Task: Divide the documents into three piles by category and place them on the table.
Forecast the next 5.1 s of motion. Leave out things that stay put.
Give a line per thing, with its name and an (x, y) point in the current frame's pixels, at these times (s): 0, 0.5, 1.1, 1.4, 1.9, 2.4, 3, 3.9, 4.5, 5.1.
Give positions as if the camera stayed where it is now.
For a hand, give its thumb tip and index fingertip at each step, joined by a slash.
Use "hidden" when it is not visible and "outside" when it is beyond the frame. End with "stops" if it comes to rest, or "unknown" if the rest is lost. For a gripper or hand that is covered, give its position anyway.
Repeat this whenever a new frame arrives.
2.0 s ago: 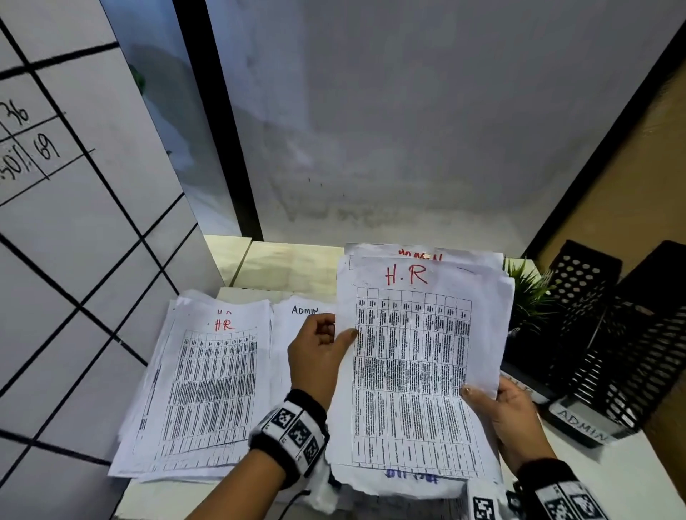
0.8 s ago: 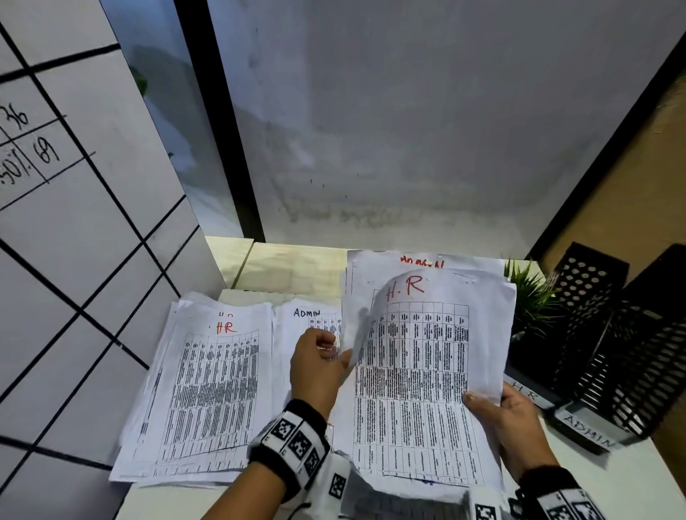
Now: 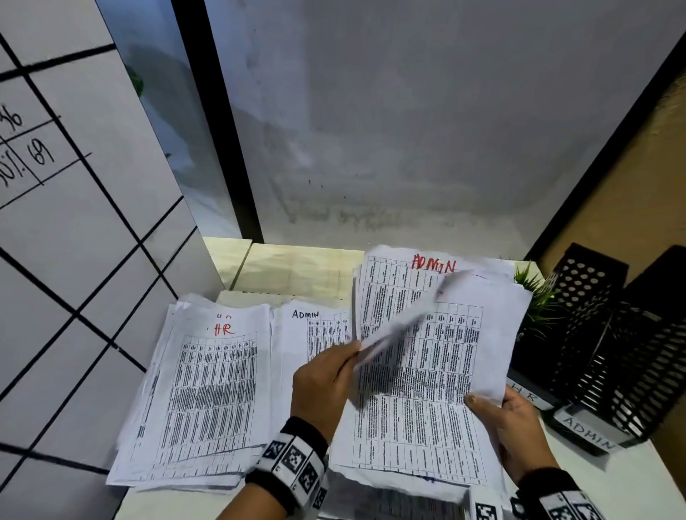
thin stack of printed papers: (427, 371) (426, 363) (470, 367) (452, 373) (427, 381) (423, 382) (423, 382) (425, 393) (429, 393) (497, 375)
sheets headed H.R in red: (429, 377) (442, 417) (240, 352) (217, 382) (194, 404) stops
ADMIN task list sheets: (402, 295) (426, 322) (467, 371) (449, 376) (423, 385) (419, 387) (461, 433) (429, 404) (431, 419) (319, 354)
sheet headed H·R in red: hidden hidden hidden hidden hidden hidden hidden hidden (417, 319) (498, 376)
left hand: (353, 356)/(357, 339) (343, 391)/(352, 386) (188, 359)/(177, 364) (172, 391)/(172, 383) (354, 335)/(342, 326) (353, 343)/(349, 322) (375, 378)/(379, 399) (358, 358)/(365, 350) (372, 388)/(358, 385) (267, 357)/(263, 334)
right hand: (468, 405)/(465, 389) (468, 390)/(472, 383) (492, 412)/(490, 393) (480, 415)/(478, 395) (468, 414)/(467, 396) (468, 416)/(465, 393) (508, 405)/(476, 381) (466, 417)/(463, 394) (470, 423)/(466, 398) (520, 425)/(521, 407)

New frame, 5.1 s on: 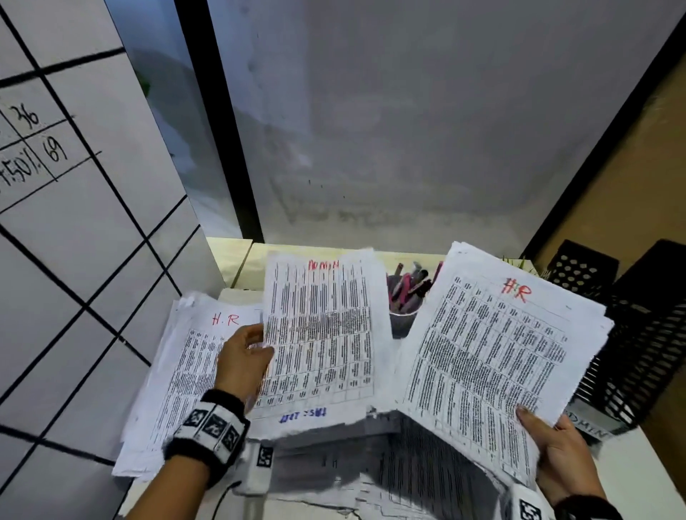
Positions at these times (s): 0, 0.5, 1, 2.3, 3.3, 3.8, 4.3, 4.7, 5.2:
thin stack of printed papers: (493, 365) (470, 374) (436, 377) (434, 382) (432, 386) (429, 385) (431, 385) (430, 386) (426, 385)
ADMIN task list sheets: (322, 343) (333, 371) (322, 340) stops
sheet headed H·R in red: (493, 365) (472, 374) (436, 374) (415, 376) (225, 369) (237, 372) stops
sheets headed ADMIN in red: hidden hidden hidden (424, 299) (429, 386) (427, 384) (429, 384) (430, 388) (433, 406)
left hand: (271, 349)/(266, 327) (288, 369)/(295, 358) (378, 353)/(366, 353) (330, 356)/(317, 350) (272, 342)/(270, 331) (369, 352)/(361, 345) (367, 362)/(376, 352) (377, 367)/(375, 357) (373, 359)/(360, 340)
right hand: (515, 412)/(516, 395) (502, 415)/(503, 392) (478, 414)/(475, 385) (470, 408)/(469, 390) (471, 413)/(468, 392) (463, 413)/(465, 391) (468, 412)/(465, 391) (468, 414)/(465, 393) (460, 415)/(458, 397)

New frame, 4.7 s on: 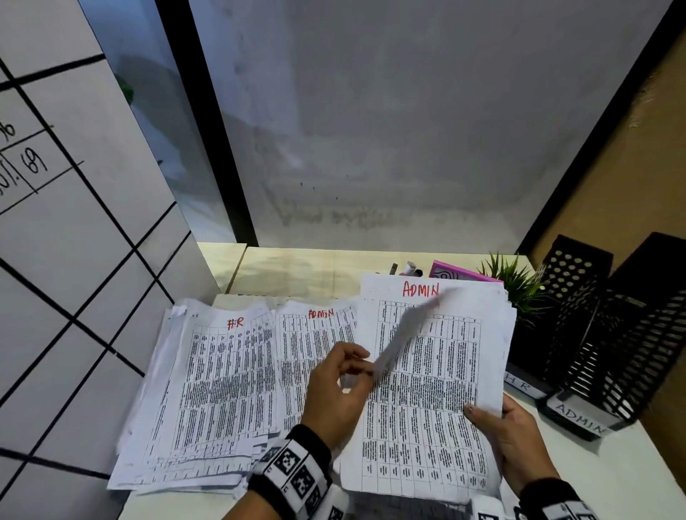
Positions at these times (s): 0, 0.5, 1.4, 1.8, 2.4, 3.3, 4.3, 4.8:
thin stack of printed papers: (427, 388) (422, 388) (421, 384) (472, 373) (448, 384) (426, 390) (410, 387) (361, 366)
sheets headed ADMIN in red: (426, 391) (430, 409) (423, 397) (332, 354) (325, 386) (315, 374) stops
sheets headed H.R in black: hidden hidden (404, 316) (472, 373) (448, 384) (426, 400) (409, 389) (217, 391)
left hand: (371, 371)/(368, 362) (367, 363)/(353, 345) (372, 392)/(361, 382) (271, 355)/(278, 341) (316, 369)/(307, 347) (356, 385)/(369, 380) (340, 372)/(319, 381) (154, 394)/(162, 377)
right hand: (465, 415)/(462, 394) (457, 417)/(455, 398) (454, 413)/(452, 393) (481, 404)/(491, 383) (483, 412)/(487, 380) (460, 420)/(463, 389) (468, 394)/(462, 386) (410, 368)/(412, 364)

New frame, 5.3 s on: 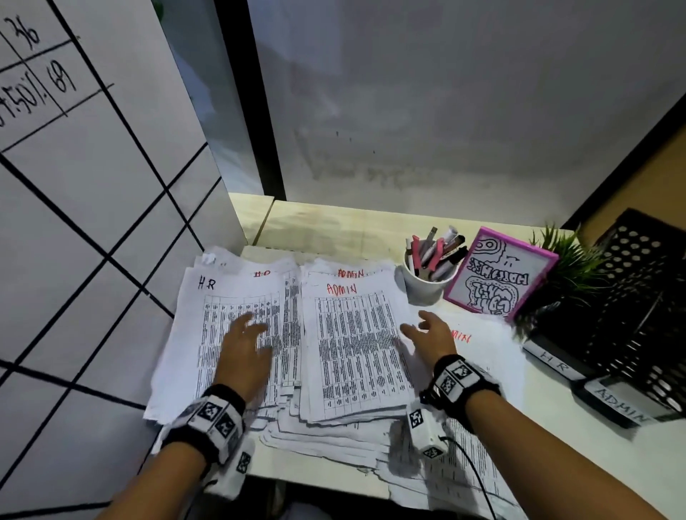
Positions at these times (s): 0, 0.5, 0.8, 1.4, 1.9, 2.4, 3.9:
thick stack of printed papers: (466, 407) (466, 407) (466, 407) (520, 384) (634, 335) (576, 337) (562, 337)
sheet headed ADMIN in red and black: (472, 402) (472, 402) (472, 402) (477, 390) (527, 339) (496, 341) (471, 340)
left hand: (265, 347)/(263, 327) (430, 398)/(417, 353) (445, 404)/(421, 384) (411, 401)/(405, 366) (463, 329)/(448, 308) (454, 308)/(445, 308) (412, 278)/(410, 306)
right hand: (404, 326)/(418, 317) (521, 408)/(534, 414) (503, 400)/(515, 428) (515, 410)/(519, 397) (548, 371)/(560, 363) (511, 376)/(524, 358) (492, 362)/(496, 349)

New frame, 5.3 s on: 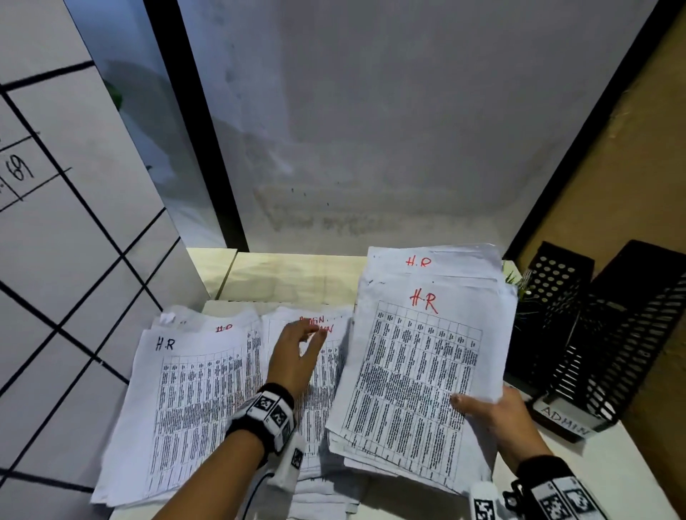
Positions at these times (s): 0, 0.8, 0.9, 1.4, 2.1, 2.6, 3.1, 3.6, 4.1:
thick stack of printed papers: (423, 370) (414, 363) (415, 363) (416, 362) (414, 363) (414, 363) (419, 365) (402, 368) (403, 358)
sheet headed ADMIN in red and black: (313, 391) (279, 376) stops
sheets headed HR in red: (420, 384) (408, 375) (411, 377) (411, 384) (406, 379) (407, 379) (237, 362) (187, 400) (183, 406)
sheets headed ADMIN in red: hidden hidden hidden hidden hidden hidden (410, 374) (394, 378) (398, 371)
left hand: (322, 335)/(318, 329) (350, 339)/(348, 316) (347, 345)/(351, 326) (336, 342)/(354, 360) (341, 342)/(340, 324) (356, 373)/(341, 377) (187, 373)/(197, 354) (207, 366)/(196, 351) (340, 346)/(338, 333)
right hand: (450, 397)/(458, 393) (440, 398)/(439, 373) (438, 394)/(438, 372) (431, 396)/(439, 370) (439, 406)/(437, 382) (429, 402)/(435, 379) (435, 396)/(441, 381) (420, 402)/(431, 386) (426, 387)/(433, 376)

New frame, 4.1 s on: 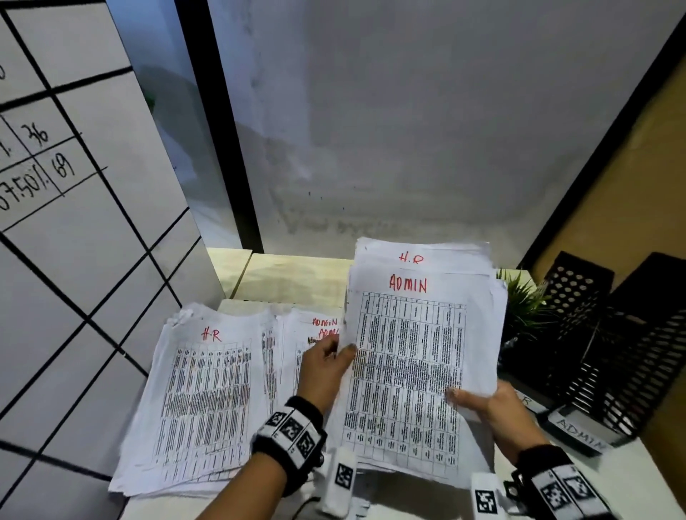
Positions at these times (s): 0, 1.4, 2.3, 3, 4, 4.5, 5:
thick stack of printed papers: (418, 362) (421, 369) (428, 364) (430, 367) (518, 360) (460, 375) (440, 381)
sheets headed ADMIN in red: (413, 375) (417, 382) (436, 403) (426, 383) (327, 355) (312, 349) (312, 349)
left hand: (355, 348)/(354, 335) (348, 357)/(354, 352) (368, 346)/(346, 337) (363, 357)/(366, 346) (289, 358)/(273, 362) (341, 344)/(342, 340) (374, 361)/(362, 355)
right hand: (442, 392)/(448, 382) (443, 393)/(450, 378) (467, 393)/(463, 395) (450, 396)/(458, 389) (531, 405)/(528, 391) (489, 413)/(496, 388) (473, 425)/(475, 394)

